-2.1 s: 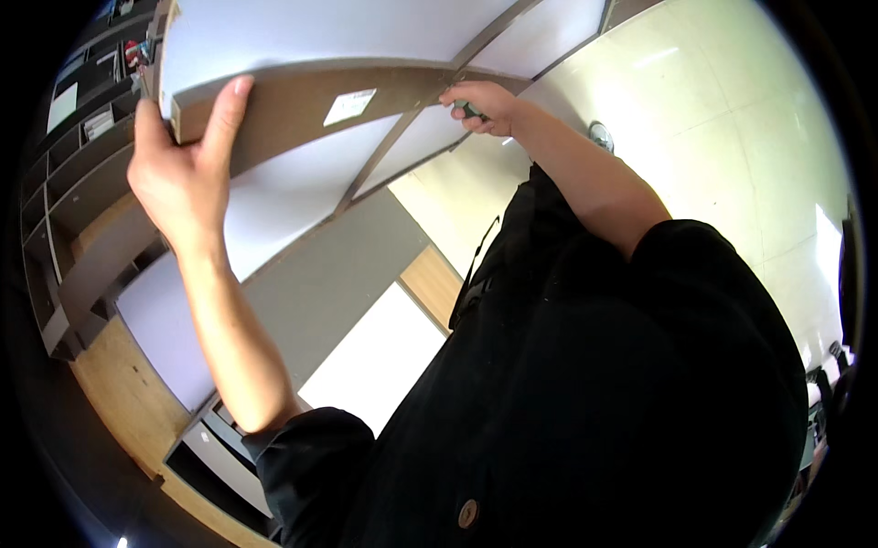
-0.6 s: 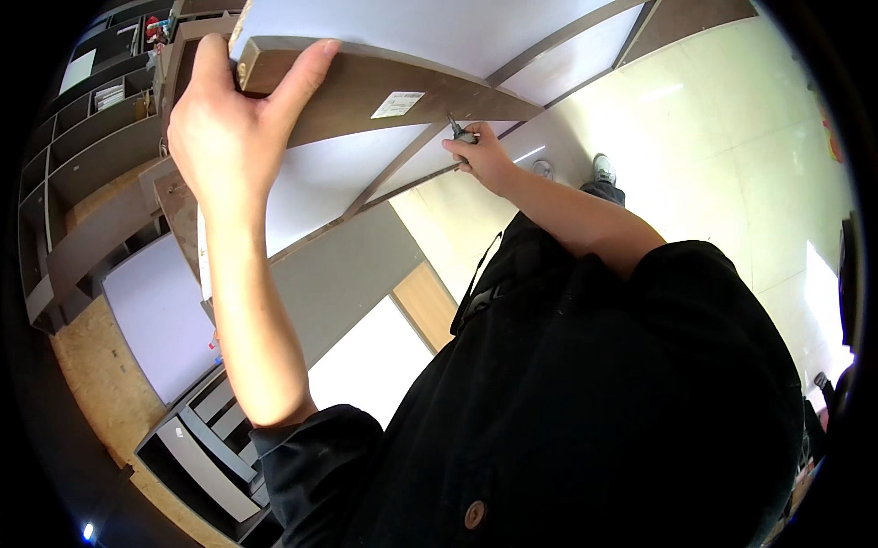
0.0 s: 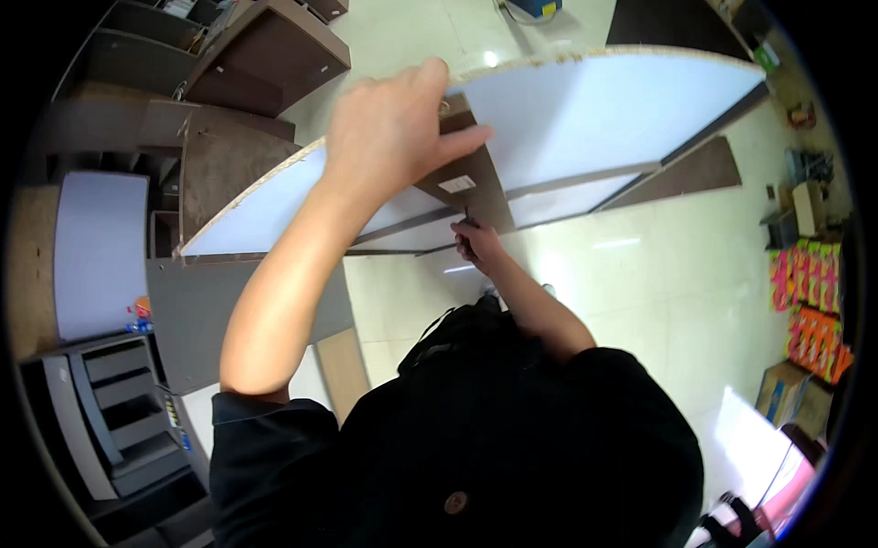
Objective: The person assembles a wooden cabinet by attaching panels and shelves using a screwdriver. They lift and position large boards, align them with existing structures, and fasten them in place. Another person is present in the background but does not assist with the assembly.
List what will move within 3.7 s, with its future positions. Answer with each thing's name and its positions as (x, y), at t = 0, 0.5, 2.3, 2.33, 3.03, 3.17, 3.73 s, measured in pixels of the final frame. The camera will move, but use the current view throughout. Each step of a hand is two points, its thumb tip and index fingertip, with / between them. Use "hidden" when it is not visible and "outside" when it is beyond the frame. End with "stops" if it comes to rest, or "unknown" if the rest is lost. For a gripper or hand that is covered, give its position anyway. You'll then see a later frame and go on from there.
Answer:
stubby black and green screwdriver: (468, 229) (486, 233) (388, 299) (375, 303) (398, 315) (397, 318) (432, 363)
left hand: (473, 132)/(424, 102) (503, 127)/(458, 93) (461, 480)/(465, 481) (468, 481)/(472, 482) outside outside outside
right hand: (454, 226)/(461, 230) (473, 223)/(479, 222) (381, 309)/(384, 303) (373, 313)/(376, 306) (391, 319)/(393, 315) (384, 324)/(388, 321) (431, 371)/(443, 361)

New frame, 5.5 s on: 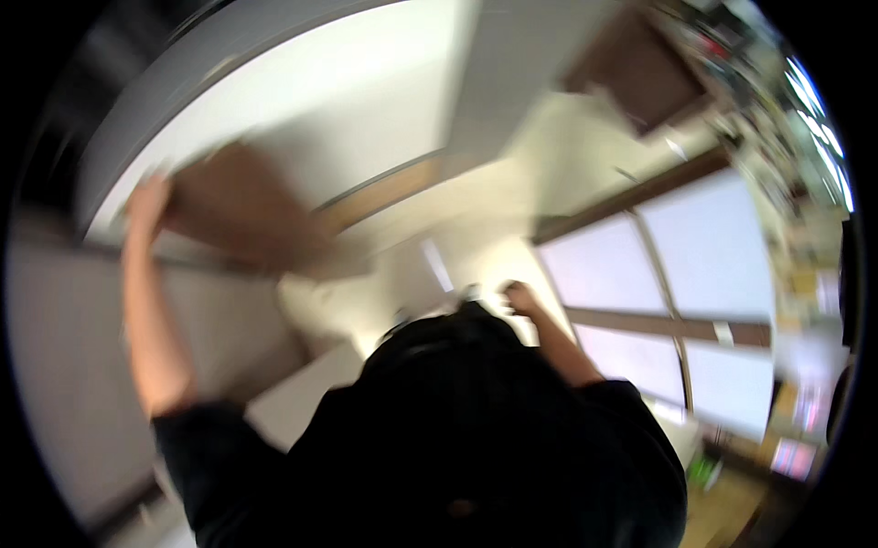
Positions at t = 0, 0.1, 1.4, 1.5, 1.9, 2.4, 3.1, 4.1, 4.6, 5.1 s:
stubby black and green screwdriver: (508, 297) (503, 295) (493, 380) (501, 383) (527, 392) (506, 276) (557, 168) (625, 105) hidden hidden
brown panel with metal bracket: (240, 212) (250, 225) (262, 246) (273, 244) (310, 211) (407, 237) (544, 142) (613, 100) (676, 131) (673, 122)
left hand: (164, 181)/(160, 193) (155, 194)/(154, 199) (163, 196)/(161, 205) (179, 196)/(182, 200) (273, 125)/(275, 147) (557, 96)/(536, 114) (681, 47)/(661, 56) (713, 50)/(702, 47) (715, 51)/(707, 47) (728, 66)/(721, 62)
right hand: (501, 299)/(500, 297) (491, 296)/(490, 290) (488, 383)/(489, 388) (496, 391)/(495, 394) (525, 387)/(521, 387) (502, 290)/(496, 263) (548, 176)/(572, 155) (619, 109)/(632, 100) (641, 111)/(646, 116) (661, 100)/(667, 99)

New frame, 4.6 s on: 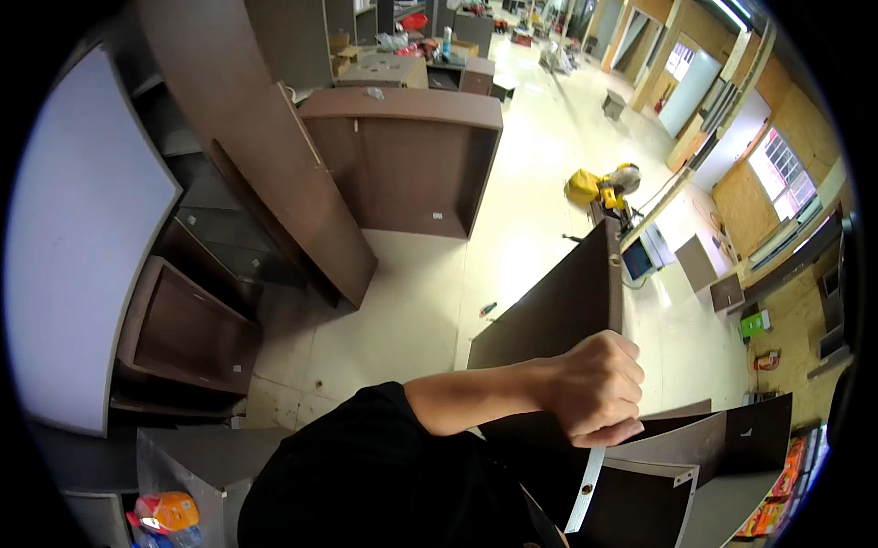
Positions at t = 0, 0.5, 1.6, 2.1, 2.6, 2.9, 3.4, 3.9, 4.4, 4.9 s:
stubby black and green screwdriver: hidden hidden (511, 312) (510, 308) (506, 292) (446, 248) (451, 226) (455, 207) (459, 191) (468, 188)
brown panel with metal bracket: (556, 342) (572, 253) (590, 288) (590, 309) (616, 277) (593, 264) (599, 320) (607, 321) (611, 319) (614, 322)
left hand: (633, 423)/(603, 412) (641, 283)/(615, 271) (630, 261)/(621, 258) (625, 276)/(620, 278) (621, 290)/(632, 293) (609, 288)/(620, 297) (648, 356)/(668, 371) (632, 332)/(628, 349) (640, 349)/(640, 359) (656, 360)/(655, 373)
right hand: (513, 456)/(520, 436) (521, 381)/(526, 361) (502, 309)/(525, 312) (502, 307)/(521, 314) (513, 288)/(509, 297) (456, 250)/(449, 254) (451, 197)/(449, 193) (446, 205)/(446, 205) (462, 194)/(459, 194) (466, 188)/(467, 187)

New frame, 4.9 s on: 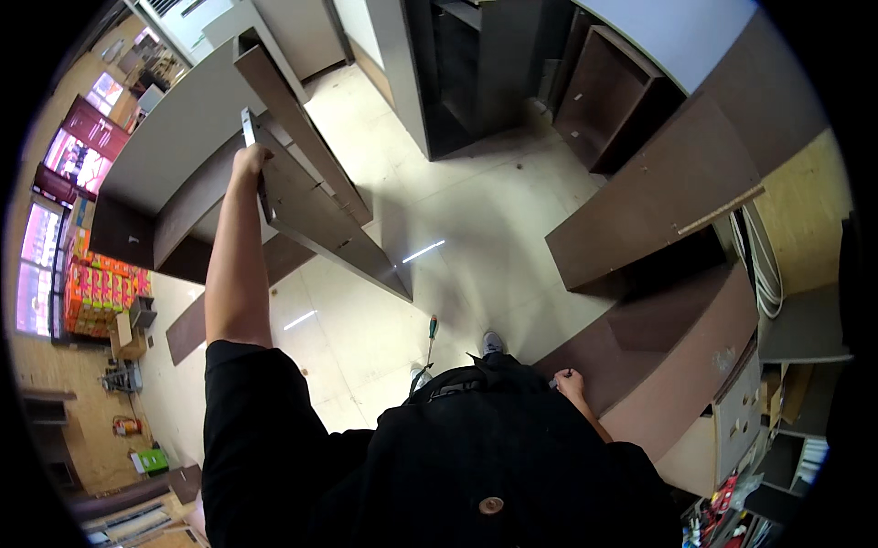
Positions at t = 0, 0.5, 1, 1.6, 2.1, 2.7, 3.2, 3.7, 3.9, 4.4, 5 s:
stubby black and green screwdriver: (561, 377) (558, 382) (550, 388) (568, 386) (546, 380) (514, 344) (509, 327) (566, 331) (592, 345) (629, 357) (648, 373)
brown panel with metal bracket: (316, 219) (338, 213) (319, 215) (340, 200) (341, 216) (480, 219) (657, 255) (684, 296) (692, 304) (714, 320) (718, 336)
left hand: (273, 146)/(270, 153) (275, 135)/(277, 139) (290, 133)/(294, 137) (322, 108)/(291, 111) (309, 131)/(305, 139) (363, 149)/(341, 140) (599, 160)/(590, 152) (694, 250)/(681, 237) (718, 281)/(705, 264) (756, 305)/(744, 293) (763, 175)/(768, 167)
right hand: (563, 374)/(564, 377) (553, 382)/(556, 385) (551, 392)/(550, 398) (559, 387)/(564, 387) (539, 382)/(543, 381) (508, 343)/(508, 345) (514, 300)/(498, 309) (587, 313)/(578, 312) (613, 329)/(602, 330) (644, 356)/(641, 353) (663, 389)/(661, 378)

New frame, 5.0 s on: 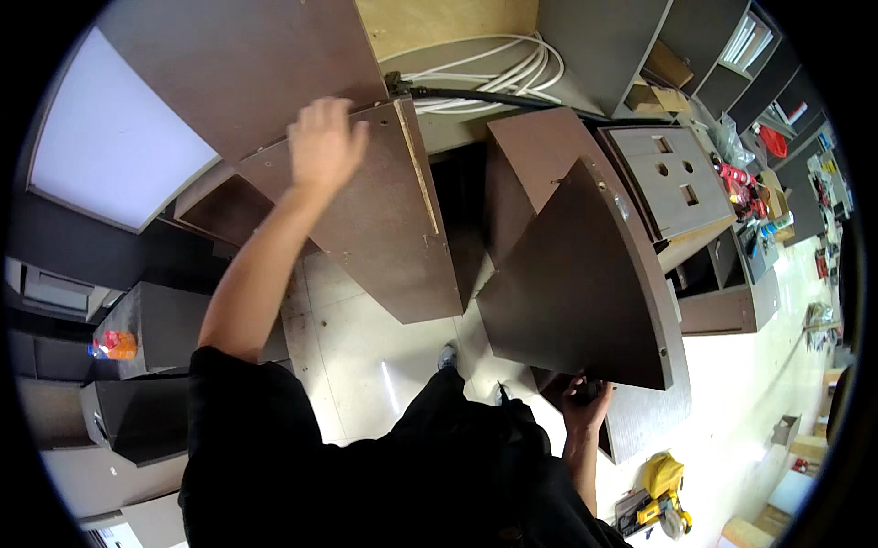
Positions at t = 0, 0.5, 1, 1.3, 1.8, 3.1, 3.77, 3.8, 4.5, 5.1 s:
stubby black and green screwdriver: (584, 392) (581, 400) (538, 396) (514, 380) (512, 389) outside outside outside hidden hidden
brown panel with metal bracket: (583, 288) (582, 291) (558, 283) (558, 283) (558, 283) hidden hidden hidden hidden hidden
brown panel with groove: (370, 212) (360, 207) (386, 372) (401, 414) (382, 386) outside outside outside hidden hidden
left hand: (368, 126)/(355, 109) (349, 147)/(322, 123) (360, 399)/(324, 381) (360, 483)/(338, 466) (232, 427)/(258, 379) outside unknown
right hand: (609, 373)/(596, 370) (594, 387)/(590, 389) (526, 390)/(524, 386) (497, 393)/(502, 365) (485, 406)/(495, 363) outside outside outside unknown

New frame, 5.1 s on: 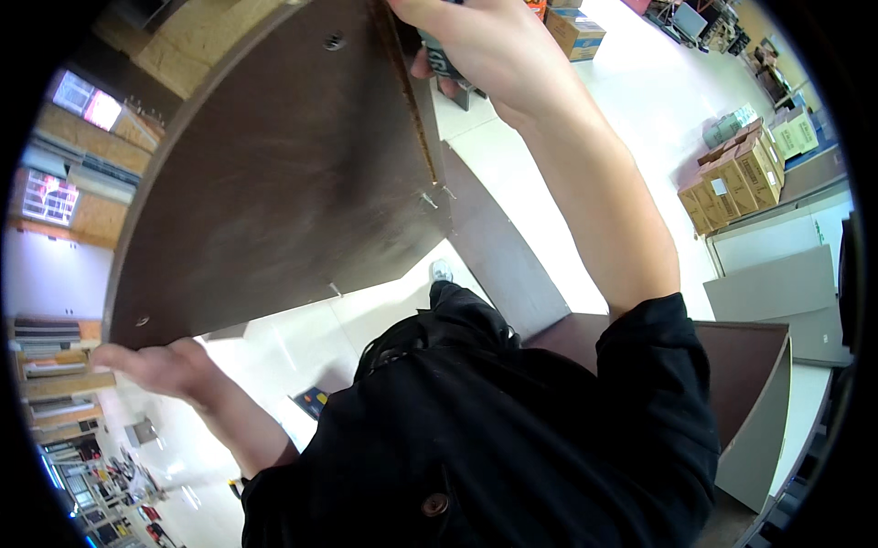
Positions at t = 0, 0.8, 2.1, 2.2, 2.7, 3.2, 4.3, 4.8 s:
stubby black and green screwdriver: (440, 58) outside hidden hidden hidden hidden (381, 302) (403, 185)
brown panel with groove: (281, 185) (394, 24) (406, 19) (402, 20) (394, 33) (380, 21) (385, 11) (384, 11)
left hand: (100, 360)/(105, 307) (321, 55)/(322, 43) (386, 5)/(380, 9) (373, 7)/(367, 10) (323, 2)/(317, 4) outside (313, 9)/(308, 4) outside
right hand: outside/(390, 25) outside unknown

